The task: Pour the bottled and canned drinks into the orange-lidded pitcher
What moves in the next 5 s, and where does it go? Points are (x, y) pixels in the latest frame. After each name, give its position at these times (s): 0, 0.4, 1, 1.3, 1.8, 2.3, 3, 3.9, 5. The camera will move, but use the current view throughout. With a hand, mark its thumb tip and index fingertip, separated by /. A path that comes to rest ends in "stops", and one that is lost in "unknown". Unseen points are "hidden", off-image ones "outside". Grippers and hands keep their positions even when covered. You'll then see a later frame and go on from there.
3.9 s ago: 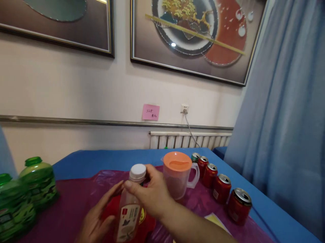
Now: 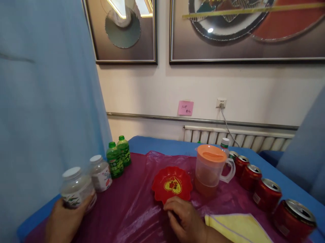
white-labeled bottle with leaf print: hidden (154, 161) (172, 170) (172, 170) (172, 169) (173, 170) (170, 167) (170, 169) (173, 173)
white bottle cap: hidden (159, 151) (188, 177) (187, 177) (188, 176) (189, 177) (189, 180) (193, 220) (193, 220)
right hand: (171, 216)/(162, 214) (185, 190)/(180, 184) (187, 179)/(187, 174) (186, 183)/(187, 174) (186, 180)/(187, 174) (186, 181)/(189, 171) (187, 185)/(189, 175) (212, 204)/(215, 194) unknown

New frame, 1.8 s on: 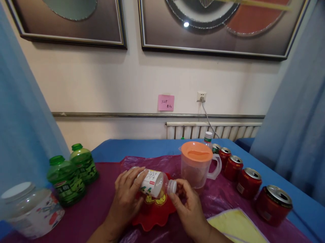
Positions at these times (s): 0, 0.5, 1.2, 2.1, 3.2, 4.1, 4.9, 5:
white bottle cap: (172, 187) (175, 188) (174, 194) (182, 239) stops
orange-lidded pitcher: (195, 167) (195, 167) (195, 167) (195, 167) hidden (187, 154) stops
left hand: (141, 188)/(147, 173) (142, 189)/(149, 173) (145, 187)/(143, 169) (153, 192)/(149, 175) (153, 203)/(151, 179) (154, 206)/(152, 184) stops
right hand: (171, 193)/(171, 185) (170, 195)/(173, 181) (172, 202)/(174, 188) (203, 215)/(205, 201) unknown

